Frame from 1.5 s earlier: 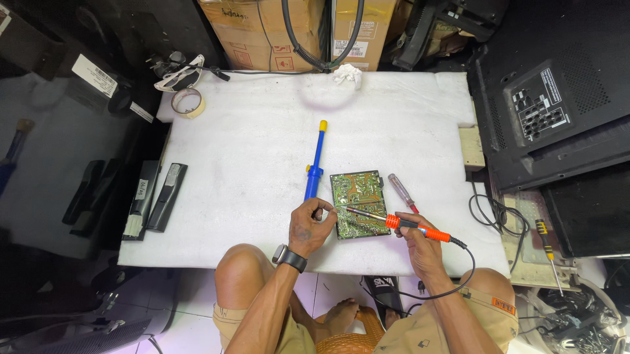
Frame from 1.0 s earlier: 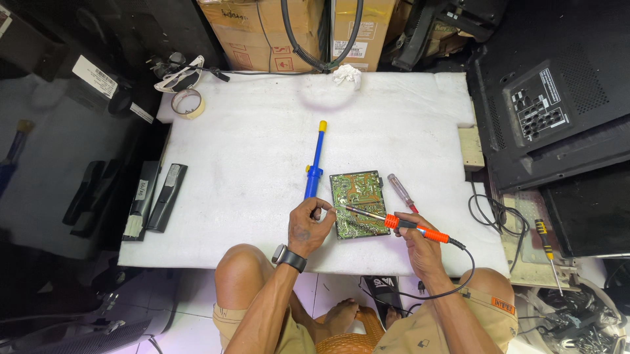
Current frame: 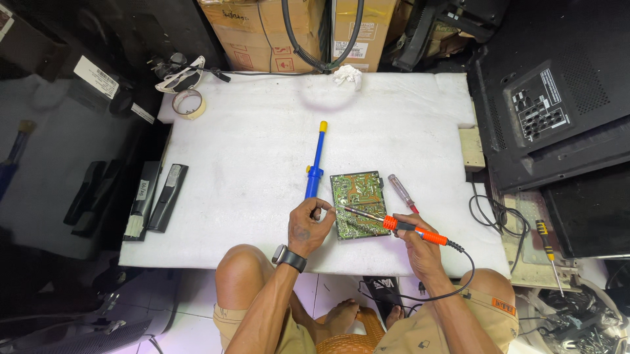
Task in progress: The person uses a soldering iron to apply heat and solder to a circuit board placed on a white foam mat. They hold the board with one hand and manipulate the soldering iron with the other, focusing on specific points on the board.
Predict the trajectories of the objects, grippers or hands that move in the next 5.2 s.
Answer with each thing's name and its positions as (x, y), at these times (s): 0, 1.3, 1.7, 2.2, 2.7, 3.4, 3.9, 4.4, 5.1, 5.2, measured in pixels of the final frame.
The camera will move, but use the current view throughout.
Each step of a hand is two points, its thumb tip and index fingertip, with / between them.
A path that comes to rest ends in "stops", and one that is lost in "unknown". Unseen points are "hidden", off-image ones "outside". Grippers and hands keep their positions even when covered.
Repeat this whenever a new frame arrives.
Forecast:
orange and black soldering iron: (390, 223) (389, 223) (390, 223) (390, 223) (393, 218) (371, 221) (376, 228) (372, 237) stops
right hand: (398, 234)/(395, 217) (397, 234)/(394, 216) (397, 234)/(394, 216) (398, 233)/(395, 215) (403, 225)/(399, 208) (378, 242)/(378, 219) (380, 237)/(382, 226) (371, 236)/(374, 236) stops

